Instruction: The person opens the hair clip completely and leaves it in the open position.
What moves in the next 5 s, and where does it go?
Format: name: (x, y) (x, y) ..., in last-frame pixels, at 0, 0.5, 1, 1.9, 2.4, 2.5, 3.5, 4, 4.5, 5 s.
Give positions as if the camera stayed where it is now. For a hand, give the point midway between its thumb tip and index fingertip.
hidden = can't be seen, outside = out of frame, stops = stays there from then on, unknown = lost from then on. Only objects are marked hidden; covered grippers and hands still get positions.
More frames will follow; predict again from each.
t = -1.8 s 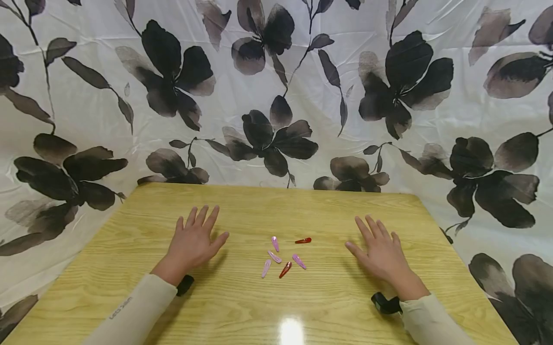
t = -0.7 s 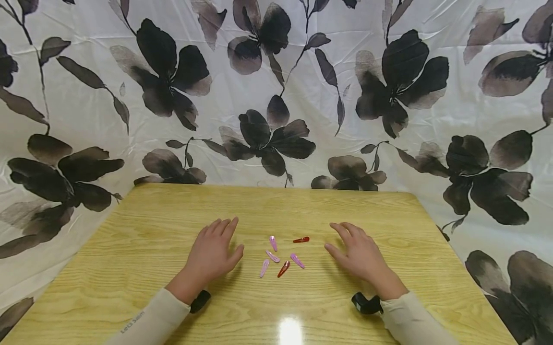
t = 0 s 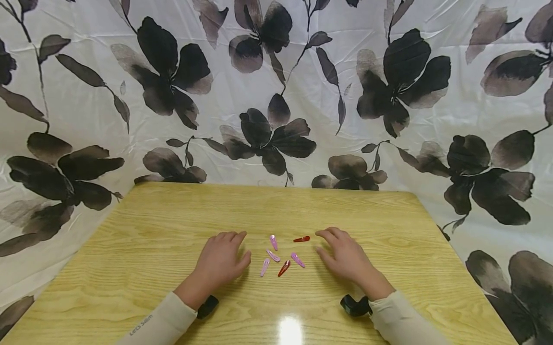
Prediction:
red snap hair clip: (284, 268) (284, 268) (284, 268) (284, 268) (284, 268) (284, 268) (283, 268) (285, 268) (286, 263) (287, 255)
left hand: (240, 242) (245, 249) (249, 255) (258, 264) (260, 268) (262, 269) (269, 271) (267, 271) (266, 267) (272, 256)
right hand: (307, 240) (301, 247) (294, 250) (285, 256) (281, 259) (281, 258) (278, 263) (281, 264) (282, 262) (284, 252)

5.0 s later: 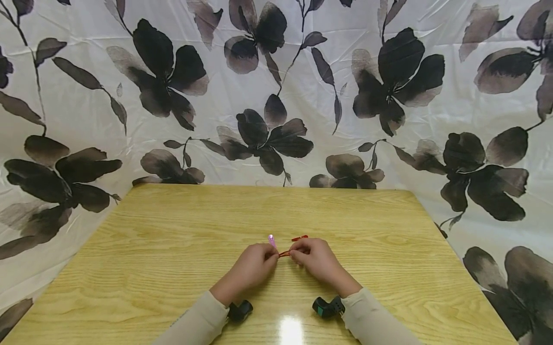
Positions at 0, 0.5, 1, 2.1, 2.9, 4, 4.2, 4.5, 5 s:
red snap hair clip: (284, 254) (283, 250) (284, 249) (283, 250) (283, 251) (268, 240) (263, 240) (258, 239) (252, 243)
left hand: (270, 256) (269, 252) (271, 250) (270, 250) (270, 249) (255, 239) (251, 237) (246, 236) (239, 240)
right hand: (281, 251) (280, 248) (281, 248) (281, 248) (281, 247) (265, 236) (260, 236) (255, 236) (249, 240)

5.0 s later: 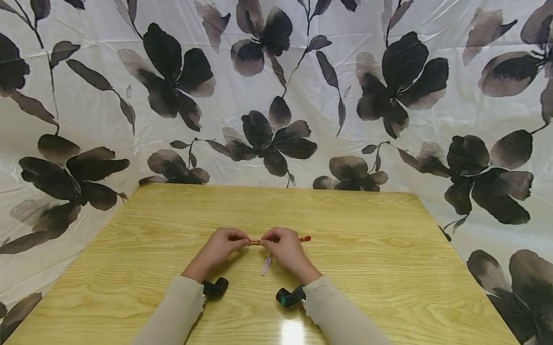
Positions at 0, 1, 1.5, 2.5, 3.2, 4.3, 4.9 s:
red snap hair clip: (256, 242) (249, 252) (249, 253) (252, 253) (252, 253) hidden hidden
left hand: (243, 240) (236, 249) (237, 250) (237, 245) (247, 260) (254, 270) (250, 269)
right hand: (253, 240) (247, 250) (248, 250) (248, 247) (254, 250) (259, 258) (260, 259)

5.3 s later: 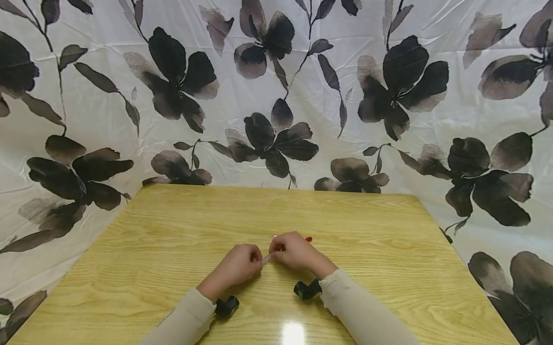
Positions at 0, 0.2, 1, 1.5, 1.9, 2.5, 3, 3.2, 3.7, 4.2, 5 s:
light pink snap hair clip: (267, 260) (268, 257) (270, 249) (270, 248) (270, 249) (269, 249) (268, 249) (267, 249) (262, 252) (257, 256) (254, 259)
left hand: (253, 262) (254, 260) (259, 249) (257, 248) (258, 249) (257, 248) (256, 248) (255, 249) (248, 252) (243, 256) (241, 259)

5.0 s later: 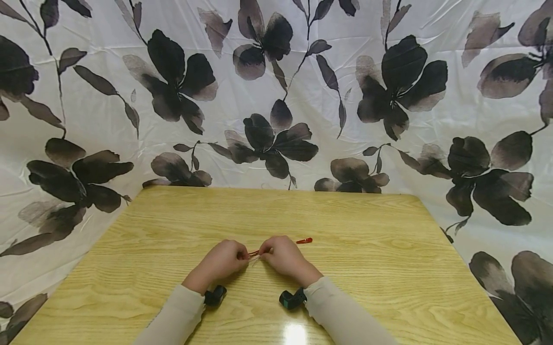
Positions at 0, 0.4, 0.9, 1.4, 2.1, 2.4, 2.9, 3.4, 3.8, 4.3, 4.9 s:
left hand: (241, 260) (239, 261) (239, 261) (241, 259) (254, 253) (257, 247) stops
right hand: (252, 254) (251, 255) (250, 255) (253, 251) (266, 247) (268, 250) (272, 254) (272, 257) (271, 258) (273, 256) (272, 245)

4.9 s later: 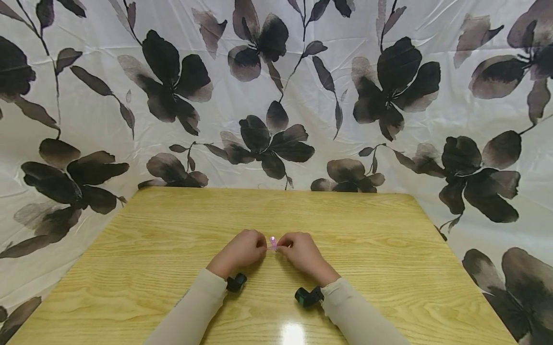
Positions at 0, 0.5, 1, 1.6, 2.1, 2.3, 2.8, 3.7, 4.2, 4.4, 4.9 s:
light pink snap hair clip: (272, 248) (275, 248) (276, 246) (275, 245) (275, 246) (275, 245) (274, 246) (275, 249) (274, 254) (274, 255) (274, 260)

